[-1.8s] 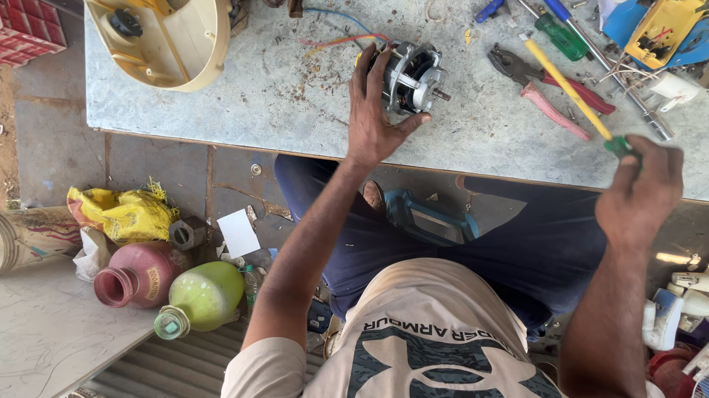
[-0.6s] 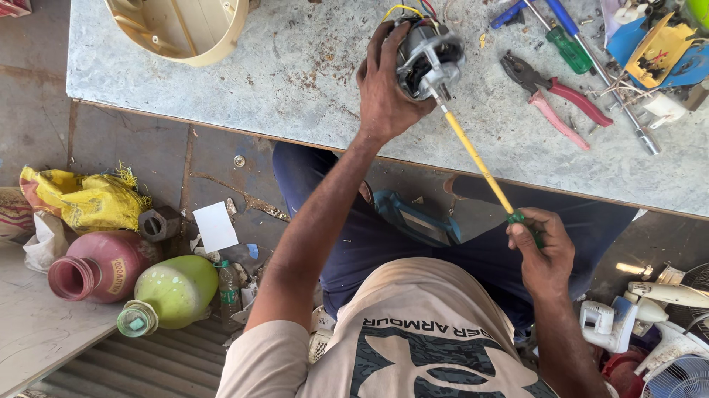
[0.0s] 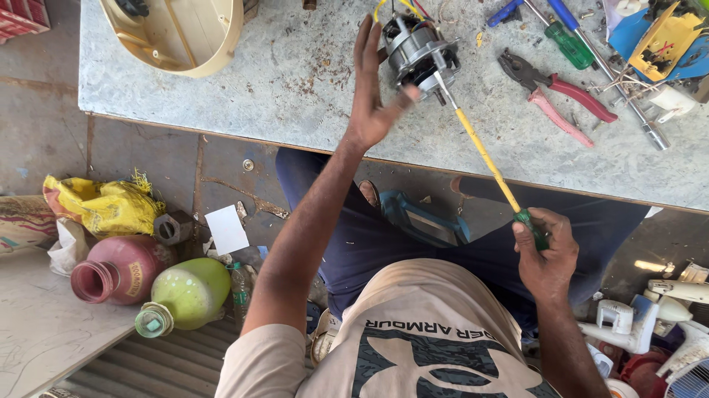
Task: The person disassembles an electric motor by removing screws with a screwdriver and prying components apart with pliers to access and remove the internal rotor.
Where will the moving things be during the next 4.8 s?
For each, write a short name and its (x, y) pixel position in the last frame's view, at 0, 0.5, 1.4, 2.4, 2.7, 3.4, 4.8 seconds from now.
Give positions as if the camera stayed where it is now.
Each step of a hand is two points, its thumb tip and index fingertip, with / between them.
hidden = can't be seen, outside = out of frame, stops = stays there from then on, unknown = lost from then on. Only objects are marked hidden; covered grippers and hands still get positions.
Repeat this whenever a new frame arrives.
metal electric motor with wires: (420, 55) (431, 64) stops
long yellow screwdriver with green handle: (495, 172) (481, 179) (469, 189) (478, 185) (483, 185) (483, 187) (522, 173)
left hand: (417, 94)/(373, 25) (403, 61)/(400, 33) (407, 58)/(401, 27) (406, 58)/(400, 29) (434, 64)/(401, 25) (412, 65)/(403, 28) (459, 100)/(400, 27)
right hand: (518, 225)/(532, 212) (496, 226)/(503, 213) (480, 237)/(485, 212) (501, 243)/(498, 220) (510, 246)/(502, 222) (509, 234)/(500, 207) (560, 230)/(575, 206)

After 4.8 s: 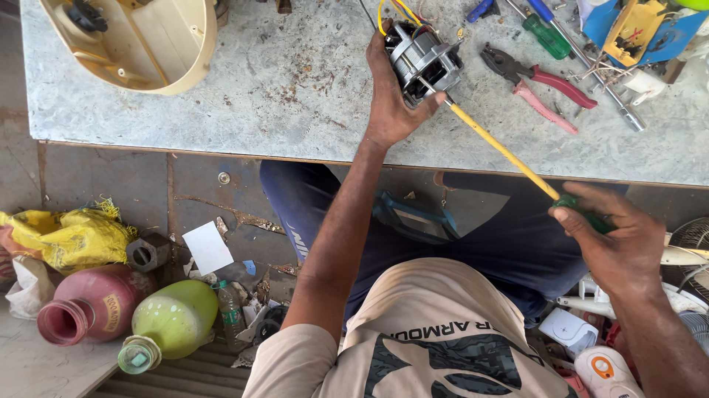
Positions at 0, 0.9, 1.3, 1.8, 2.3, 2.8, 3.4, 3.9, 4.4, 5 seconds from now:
metal electric motor with wires: (423, 61) (417, 62) (416, 60) (408, 55) (404, 54) (401, 54) stops
long yellow screwdriver with green handle: (516, 163) (509, 163) (511, 153) (519, 134) (515, 127) (519, 118) (524, 104) stops
left hand: (449, 97)/(383, 27) (447, 92)/(374, 37) (447, 87)/(379, 45) (439, 78)/(375, 42) (436, 79)/(372, 43) (431, 76)/(366, 45) stops
right hand: (560, 215)/(571, 189) (541, 213)/(563, 189) (546, 205)/(557, 186) (557, 181)/(578, 159) (547, 175)/(573, 148) (544, 137)/(554, 131) (531, 116)/(546, 96) (518, 112)/(542, 84) (513, 109)/(529, 95) (515, 99)/(524, 94)

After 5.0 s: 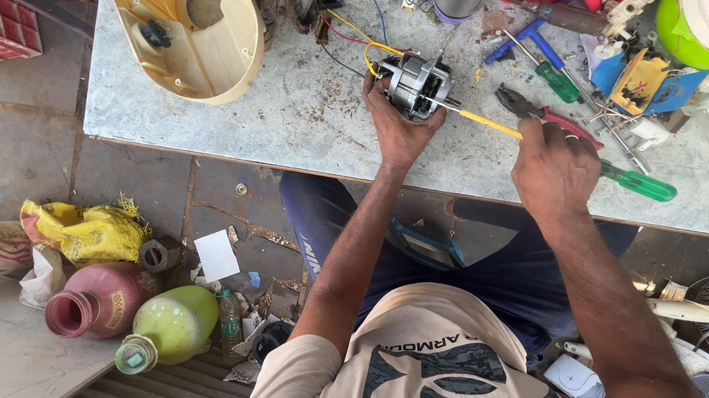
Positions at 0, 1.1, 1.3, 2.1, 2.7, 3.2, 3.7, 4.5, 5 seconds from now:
metal electric motor with wires: (419, 86) (416, 87) (418, 86) (409, 90) (405, 88) (409, 82) (409, 81) (417, 73) (414, 69)
long yellow screwdriver with green handle: (532, 139) (535, 111) stops
left hand: (444, 108)/(390, 79) (436, 103)/(389, 80) (431, 99)/(392, 79) (426, 109)/(381, 81) (420, 109)/(376, 82) (424, 101)/(382, 77) (424, 103)/(383, 76) (385, 88)/(372, 54) (446, 67)/(424, 47)
right hand: (522, 137)/(531, 133) (428, 106)/(432, 93) (428, 104)/(431, 95) (425, 112)/(428, 107) (420, 107)/(423, 102) (420, 103)/(424, 91) (420, 107)/(428, 90) (423, 109)/(425, 95) (443, 138)/(451, 125)

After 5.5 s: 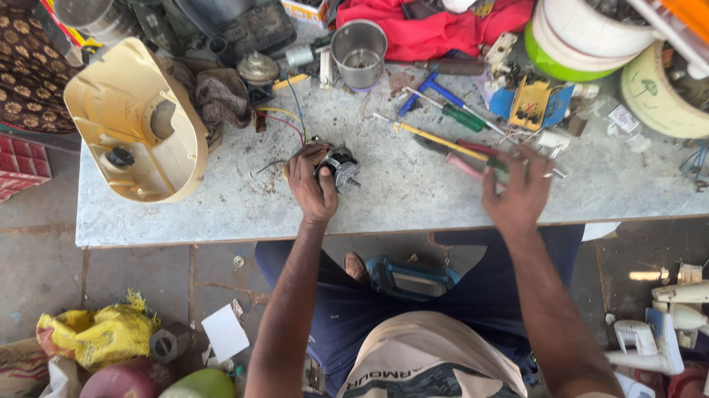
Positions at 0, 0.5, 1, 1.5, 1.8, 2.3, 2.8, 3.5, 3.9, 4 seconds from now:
long yellow screwdriver with green handle: (452, 145) (454, 135) (452, 139) (470, 147) (428, 185) (423, 218) (423, 217) (432, 208) (437, 205) (439, 204)
left hand: (328, 164)/(325, 152) (352, 195)/(319, 161) (368, 180)/(322, 139) (357, 179)/(330, 151) (362, 177)/(326, 141) (361, 183)/(341, 150) (362, 185)/(342, 153) (371, 185)/(339, 153) stops
right hand: (492, 169)/(503, 158) (501, 163)/(504, 152) (494, 160)/(497, 143) (479, 204)/(480, 187) (452, 235)/(456, 209) (456, 255)/(452, 232) (463, 245)/(450, 234) (478, 235)/(466, 226) (471, 233)/(460, 211) (479, 241)/(468, 213)

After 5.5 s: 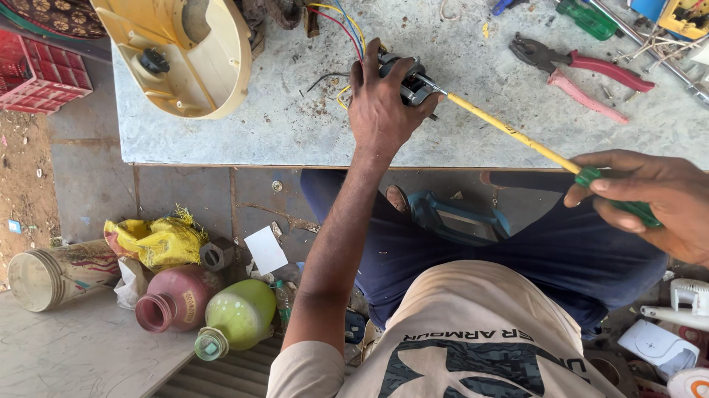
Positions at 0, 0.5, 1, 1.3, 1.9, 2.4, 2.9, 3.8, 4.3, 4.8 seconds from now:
metal electric motor with wires: (407, 80) (412, 83) (422, 79) (407, 65) (396, 69) (409, 75) stops
long yellow screwdriver with green handle: (526, 140) (524, 147) (540, 133) (523, 122) (528, 80) (537, 79) (543, 79) (539, 77) (533, 97) (527, 108)
left hand: (437, 101)/(412, 62) (434, 97)/(414, 65) (443, 84)/(417, 60) (438, 78)/(408, 48) (435, 78)/(389, 44) (442, 87)/(405, 26) (437, 83)/(423, 67) (440, 87)/(430, 53) (434, 86)/(429, 42) (432, 88)/(426, 34)
right hand: (602, 184)/(578, 168) (571, 195)/(557, 167) (585, 180)/(575, 144) (611, 166)/(628, 149) (649, 88)/(677, 82) (679, 88)/(654, 92) (692, 89)/(656, 91) (700, 97)/(666, 112) (685, 113)/(660, 138) (677, 151)/(655, 161)

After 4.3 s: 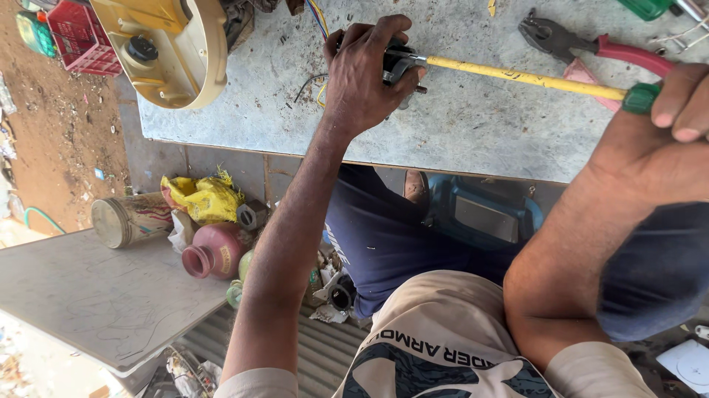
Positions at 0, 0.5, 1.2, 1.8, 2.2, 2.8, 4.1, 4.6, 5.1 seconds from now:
metal electric motor with wires: (394, 64) (389, 63) (388, 61) (392, 67) (392, 70) (390, 66) (377, 74) (375, 74) (382, 73)
long yellow screwdriver with green handle: (545, 82) (535, 97) (535, 85) (533, 87) (535, 89) (538, 86) hidden hidden hidden
left hand: (418, 74)/(405, 24) (414, 77)/(401, 14) (414, 74)/(397, 21) (432, 74)/(403, 56) (432, 74)/(403, 60) (440, 95)/(403, 53) (397, 105)/(377, 2) (397, 103)/outside (411, 107)/outside
right hand: outside outside/(697, 172) outside outside outside outside unknown

